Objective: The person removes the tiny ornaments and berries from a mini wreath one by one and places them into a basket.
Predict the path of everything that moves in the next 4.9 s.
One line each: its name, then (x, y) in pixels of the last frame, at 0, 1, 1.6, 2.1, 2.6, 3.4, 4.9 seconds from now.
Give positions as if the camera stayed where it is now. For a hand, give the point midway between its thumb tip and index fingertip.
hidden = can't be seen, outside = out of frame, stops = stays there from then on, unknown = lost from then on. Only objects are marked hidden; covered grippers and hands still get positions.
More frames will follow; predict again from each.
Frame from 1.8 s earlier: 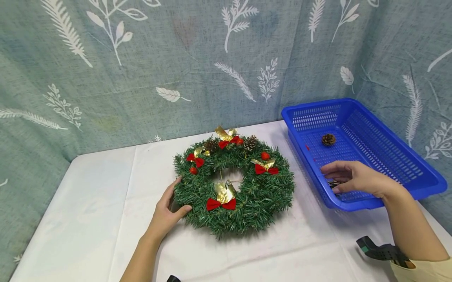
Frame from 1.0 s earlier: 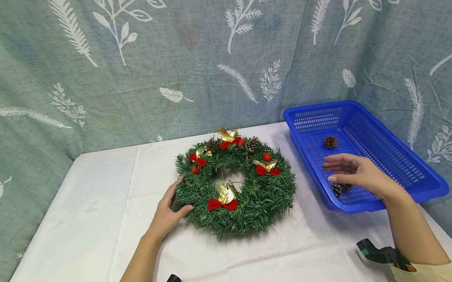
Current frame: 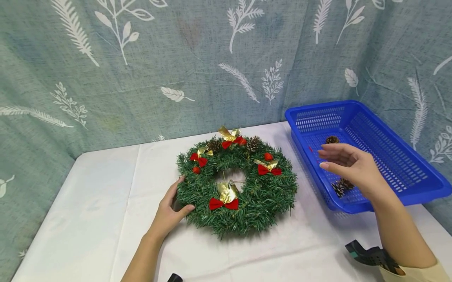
right hand: (312, 156) (289, 146) (277, 137) (268, 140) (263, 144) (258, 153) (256, 155)

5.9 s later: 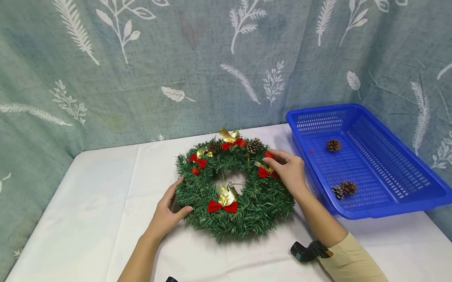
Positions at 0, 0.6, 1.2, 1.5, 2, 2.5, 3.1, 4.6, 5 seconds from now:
small red berry ball: (269, 155) (271, 155) (286, 157) (297, 157) (320, 154) (335, 160) (328, 170) (338, 180) (338, 180)
right hand: (256, 154) (258, 153) (274, 157) (285, 156) (309, 154) (322, 161) (315, 170) (312, 162) (301, 152)

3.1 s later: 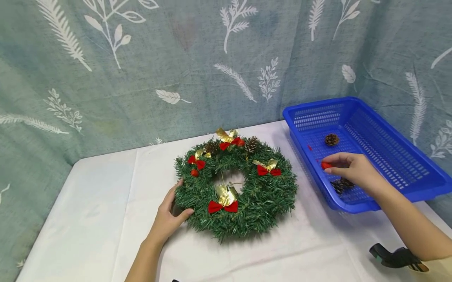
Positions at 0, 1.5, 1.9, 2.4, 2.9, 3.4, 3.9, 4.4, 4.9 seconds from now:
small red berry ball: (327, 165) (337, 174) (337, 174) hidden hidden hidden hidden hidden hidden
right hand: (314, 165) (310, 158) (299, 149) (284, 140) (270, 129) (256, 122) (244, 125) (238, 138) (237, 144)

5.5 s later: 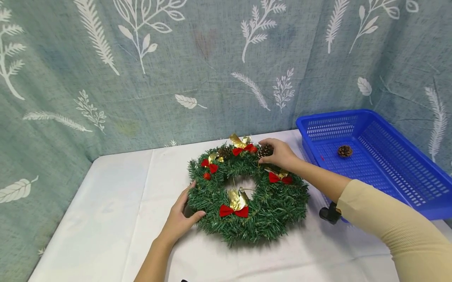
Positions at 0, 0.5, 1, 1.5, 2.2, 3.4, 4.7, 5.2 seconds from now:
white-tipped pine cone: (266, 150) (266, 148) (264, 147) (265, 150) (267, 150) (287, 164) (342, 161) (356, 164)
right hand: (250, 152) (250, 149) (247, 150) (247, 151) (251, 152) (275, 166) (328, 161) (342, 164)

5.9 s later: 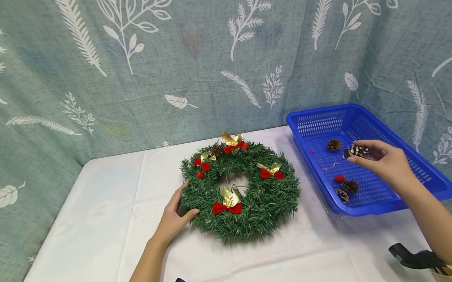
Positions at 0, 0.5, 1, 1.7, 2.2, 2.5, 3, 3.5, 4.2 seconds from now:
white-tipped pine cone: (356, 151) (344, 164) (337, 171) (336, 182) stops
right hand: (342, 152) (332, 164) (324, 172) (323, 171) (328, 159) (333, 146) (321, 136) (298, 132) (274, 118)

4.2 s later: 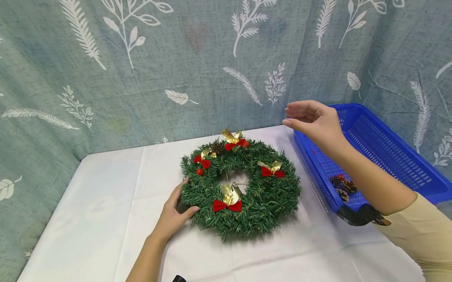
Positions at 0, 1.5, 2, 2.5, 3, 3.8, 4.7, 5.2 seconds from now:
small red berry ball: (245, 144) (245, 144) (246, 142) (246, 144) (247, 147) (246, 141) (234, 147) (230, 159)
right hand: (277, 115) (235, 135) (235, 143) (236, 145) (237, 149) (234, 142) (223, 148) (218, 160)

